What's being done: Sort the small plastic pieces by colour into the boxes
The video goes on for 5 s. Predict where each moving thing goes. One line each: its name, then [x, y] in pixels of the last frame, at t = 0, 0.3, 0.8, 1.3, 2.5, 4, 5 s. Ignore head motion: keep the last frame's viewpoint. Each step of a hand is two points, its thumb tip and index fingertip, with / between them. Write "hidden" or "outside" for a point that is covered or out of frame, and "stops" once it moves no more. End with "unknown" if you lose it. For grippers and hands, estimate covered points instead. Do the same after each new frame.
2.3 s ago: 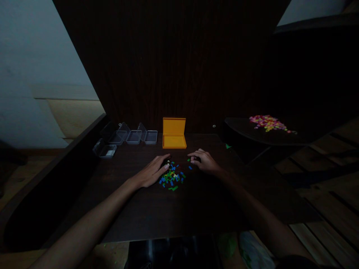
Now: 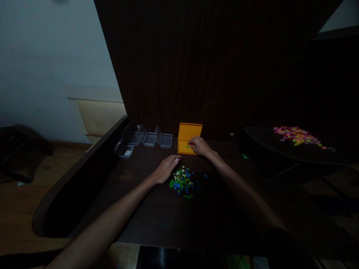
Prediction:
small green plastic piece: hidden hidden hidden hidden [181, 166] [195, 147] [194, 145]
left hand: [178, 159]/[183, 158] [177, 158]/[181, 158] [178, 168]/[182, 167] [177, 169]/[180, 170] [177, 168]/[179, 169] [176, 167]/[181, 166] [177, 168]/[181, 168]
right hand: [190, 146]/[187, 146] [192, 146]/[188, 145] [188, 164]/[184, 165] [183, 168]/[180, 169] [184, 169]/[179, 169] [195, 147]/[195, 149] [198, 146]/[192, 147]

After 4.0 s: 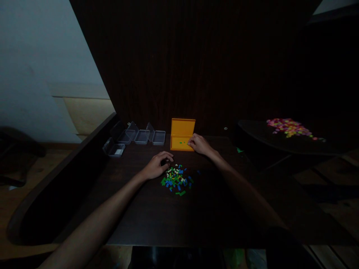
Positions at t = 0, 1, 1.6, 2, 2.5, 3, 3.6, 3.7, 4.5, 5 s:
small green plastic piece: hidden hidden hidden hidden hidden hidden hidden hidden [175, 168] [193, 145]
left hand: [168, 164]/[173, 163] [169, 166]/[173, 165] [170, 165]/[173, 164] [170, 166]/[173, 164] [170, 166]/[174, 164] [170, 166]/[174, 164] [169, 171]/[175, 167] [169, 172]/[175, 167] [171, 170]/[173, 168] [172, 169]/[173, 168]
right hand: [189, 143]/[188, 145] [191, 142]/[185, 143] [191, 142]/[185, 141] [190, 144]/[188, 145] [190, 143]/[187, 145] [188, 144]/[185, 144] [186, 143]/[181, 143] [182, 149]/[178, 150] [176, 169]/[174, 169] [192, 145]/[192, 145]

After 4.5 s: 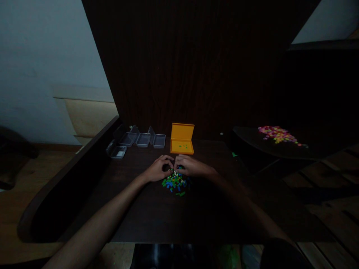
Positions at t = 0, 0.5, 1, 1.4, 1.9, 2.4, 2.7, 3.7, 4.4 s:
small green plastic piece: [176, 170] [192, 149] [190, 143] [187, 145] [187, 145] [186, 147] [186, 148] hidden hidden
small green plastic piece: hidden hidden hidden hidden hidden hidden [181, 167] [185, 156] [189, 144]
right hand: [176, 171]/[175, 171] [192, 149]/[191, 149] [190, 144]/[188, 144] [191, 146]/[186, 146] [192, 146]/[187, 146] [183, 152]/[179, 152] [183, 168]/[180, 168] [187, 157]/[186, 157] [191, 145]/[188, 144]

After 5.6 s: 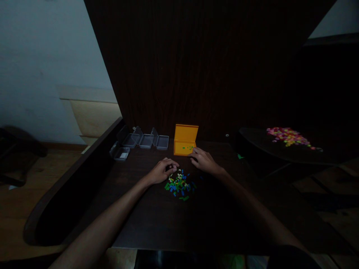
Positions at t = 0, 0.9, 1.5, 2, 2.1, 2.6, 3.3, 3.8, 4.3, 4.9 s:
small green plastic piece: [177, 167] [176, 164] [176, 162] [177, 159] [177, 159] [187, 145] [187, 149] [189, 146] [184, 146] [182, 146]
left hand: [177, 170]/[179, 168] [176, 167]/[178, 164] [177, 163]/[176, 159] [177, 161]/[176, 156] [177, 159]/[176, 155] [179, 148]/[180, 145] [178, 149]/[181, 146] [176, 150]/[181, 145] [174, 145]/[180, 143] [168, 167]/[177, 165]
right hand: [192, 159]/[188, 158] [188, 165]/[183, 163] [178, 164]/[177, 164] [176, 162]/[177, 161] [177, 161]/[178, 159] [187, 147]/[185, 145] [188, 150]/[186, 150] [189, 149]/[186, 146] [186, 147]/[180, 147] [187, 148]/[181, 148]

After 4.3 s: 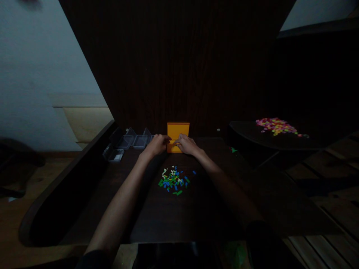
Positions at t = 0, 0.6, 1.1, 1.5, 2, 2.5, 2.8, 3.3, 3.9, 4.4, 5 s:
small green plastic piece: hidden hidden hidden hidden hidden [168, 168] [166, 163] [166, 161] [165, 158] stops
left hand: [166, 143]/[172, 141] [162, 165]/[170, 162] [160, 165]/[169, 162] [165, 166]/[171, 165] [170, 176]/[172, 175] [167, 169]/[170, 169] [165, 164]/[167, 164] [166, 161]/[168, 161] [166, 160]/[167, 159] [165, 159]/[167, 159] [164, 157]/[165, 153]
right hand: [178, 145]/[173, 144] [180, 145]/[174, 146] [181, 147]/[179, 146] [181, 145]/[179, 145] [178, 170]/[175, 171] [178, 172]/[174, 173] [178, 172]/[173, 173] [177, 171]/[174, 173] [184, 147]/[183, 147] [184, 147]/[180, 147] [171, 156]/[168, 155]

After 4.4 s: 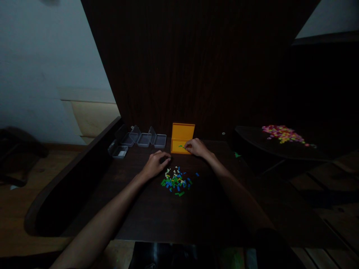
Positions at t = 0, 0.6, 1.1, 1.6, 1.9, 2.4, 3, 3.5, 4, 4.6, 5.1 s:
small green plastic piece: [170, 157] [171, 155] [169, 156] [178, 149] [180, 148] stops
small pale plastic piece: hidden hidden hidden hidden hidden hidden [167, 170] [169, 171] [169, 156] [178, 146] [177, 146]
left hand: [170, 159]/[171, 159] [169, 157]/[170, 152] [168, 157]/[167, 155] [166, 167]/[167, 167] [167, 171]/[168, 173] [164, 172]/[167, 173] [166, 173]/[168, 173] [167, 172]/[167, 174] [169, 156]/[169, 158] [176, 147]/[176, 148] [173, 145]/[174, 147]
right hand: [188, 148]/[184, 148] [175, 156]/[172, 155] [170, 157]/[168, 157] [179, 151]/[178, 151] [181, 148]/[180, 148] [182, 149]/[181, 148] [186, 145]/[182, 145] [199, 152]/[195, 154] [198, 158]/[194, 162] stops

